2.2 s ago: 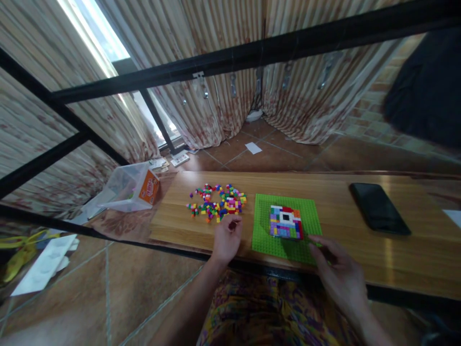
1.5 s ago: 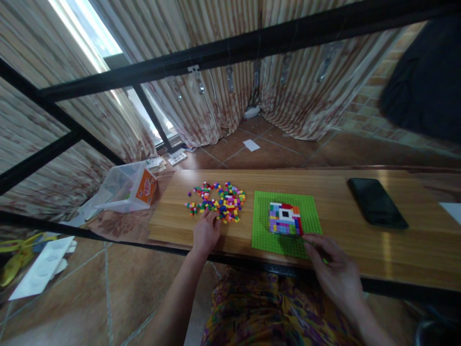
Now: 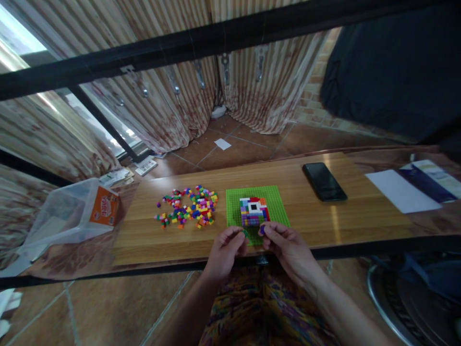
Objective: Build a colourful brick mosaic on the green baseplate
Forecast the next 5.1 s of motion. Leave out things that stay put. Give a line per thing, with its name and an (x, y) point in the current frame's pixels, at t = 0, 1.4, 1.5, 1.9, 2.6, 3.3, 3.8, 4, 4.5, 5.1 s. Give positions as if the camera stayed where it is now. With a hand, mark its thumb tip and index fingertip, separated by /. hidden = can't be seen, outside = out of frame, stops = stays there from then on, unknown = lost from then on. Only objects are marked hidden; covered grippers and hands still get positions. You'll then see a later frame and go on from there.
small yellow brick: hidden (252, 238) (248, 236) (245, 233) (255, 236) (268, 216) (262, 198) hidden hidden hidden
handful of green and purple bricks: (245, 234) hidden hidden (238, 252) (244, 252) (235, 247) (224, 243) stops
left hand: (247, 233)/(245, 235) (252, 234)/(251, 241) (248, 232)/(247, 239) (243, 229)/(250, 236) (252, 235)/(250, 244) (243, 227)/(244, 236) (230, 224)/(232, 232) stops
right hand: (265, 228)/(262, 229) (258, 236)/(253, 232) (258, 238)/(253, 233) (243, 256)/(233, 248) (255, 240)/(253, 239) (272, 219)/(268, 217) (265, 197)/(263, 200) (262, 198)/(261, 200) (262, 198)/(261, 201) (258, 198)/(257, 198)

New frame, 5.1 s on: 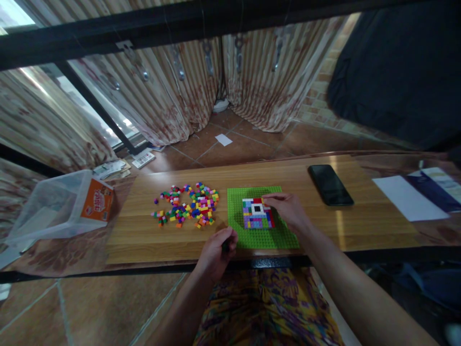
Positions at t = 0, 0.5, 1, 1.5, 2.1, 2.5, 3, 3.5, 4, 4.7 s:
handful of green and purple bricks: (226, 246) (229, 248) (236, 249) (235, 250) (221, 245) (222, 245) (222, 244) (222, 243) (233, 245) (226, 245)
small purple brick: hidden hidden hidden hidden hidden hidden hidden hidden (240, 243) (266, 220)
left hand: (233, 229)/(234, 237) (218, 223)/(238, 226) (222, 220)/(250, 219) (229, 223)/(247, 225) (225, 227)/(230, 224) (225, 227)/(231, 224) (225, 227)/(231, 225) (225, 226)/(232, 224) (222, 218)/(246, 218) (220, 219)/(238, 220)
right hand: (262, 199)/(261, 199) (269, 204)/(267, 201) (248, 245)/(238, 239) (262, 233)/(255, 229) (273, 199)/(264, 199) (268, 198)/(258, 187) (266, 198)/(254, 189) (266, 198)/(254, 190) (253, 238)/(245, 236) (268, 223)/(263, 222)

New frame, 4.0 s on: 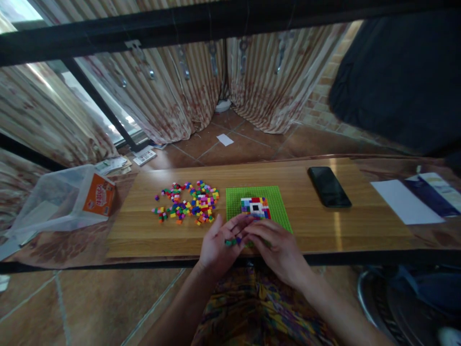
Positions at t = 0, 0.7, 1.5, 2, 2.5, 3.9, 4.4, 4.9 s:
handful of green and purple bricks: (232, 241) (226, 241) (222, 242) (222, 242) (223, 242) (223, 239) (219, 242) (220, 243)
small purple brick: (239, 239) (265, 218) (264, 202) (265, 200) (263, 199) hidden hidden hidden
small green brick: hidden hidden hidden hidden hidden (265, 215) (269, 197) (266, 197)
left hand: (222, 214)/(245, 216) (220, 216)/(238, 217) (222, 221)/(233, 221) (222, 222)/(233, 221) (223, 222)/(233, 221) (220, 213)/(238, 214) (221, 221)/(231, 220) (223, 222)/(232, 221)
right hand: (252, 235)/(244, 232) (267, 221)/(262, 220) (267, 202)/(262, 202) (271, 197)/(269, 193) (262, 196)/(260, 197) (266, 218)/(263, 216) (272, 198)/(266, 195) (270, 199)/(263, 195)

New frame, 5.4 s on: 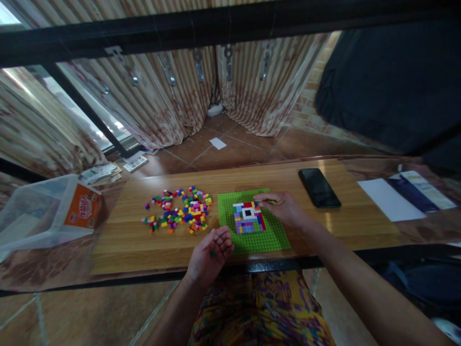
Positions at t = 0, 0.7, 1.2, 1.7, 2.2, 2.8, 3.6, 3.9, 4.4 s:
left hand: (217, 230)/(226, 229) (209, 222)/(230, 222) (214, 221)/(234, 220) (239, 236)/(232, 220) (237, 238)/(237, 222) (236, 238)/(238, 224) (241, 233)/(238, 213) (241, 230)/(240, 211) (183, 228)/(184, 219)
right hand: (260, 203)/(252, 200) (259, 220)/(253, 216) (233, 249)/(226, 249) (268, 209)/(263, 207) (259, 206)/(257, 199) (260, 199)/(258, 198) (270, 200)/(262, 202) (271, 200)/(264, 202) (272, 203)/(268, 204)

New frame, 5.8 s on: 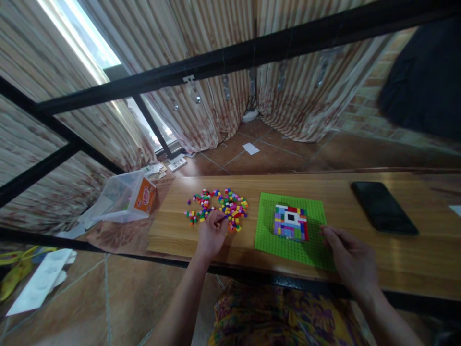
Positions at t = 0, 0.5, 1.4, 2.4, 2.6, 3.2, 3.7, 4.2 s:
handful of purple bricks: (224, 217) (280, 249) hidden hidden hidden (236, 226) (250, 229) hidden
left hand: (226, 220)/(226, 221) (285, 253)/(284, 250) (223, 220)/(227, 217) (227, 216)/(230, 218) (226, 215)/(229, 216) (236, 220)/(234, 229) (227, 219)/(230, 222) (222, 211)/(225, 214)
right hand: (325, 230)/(320, 230) (284, 253)/(278, 245) (289, 251)/(286, 246) (248, 218)/(244, 217) (246, 218)/(245, 219) (239, 228)/(235, 232) (251, 219)/(248, 225) (243, 214)/(241, 213)

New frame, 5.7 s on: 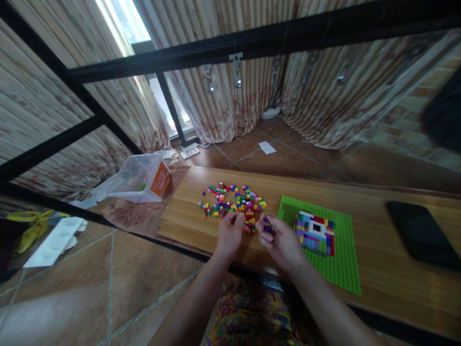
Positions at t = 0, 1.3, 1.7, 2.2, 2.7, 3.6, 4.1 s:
handful of purple bricks: (268, 227) hidden hidden (250, 204) (259, 215) (245, 222) (247, 236)
left hand: (246, 214)/(244, 224) (213, 209)/(215, 211) (224, 209)/(223, 208) (228, 209)/(229, 208) (225, 213)/(228, 210) (244, 223)/(245, 225) (242, 228)/(245, 233)
right hand: (266, 217)/(263, 220) (246, 205)/(243, 206) (247, 204)/(247, 207) (247, 200)/(248, 206) (256, 202)/(252, 209) (244, 212)/(247, 222) (247, 223)/(246, 229)

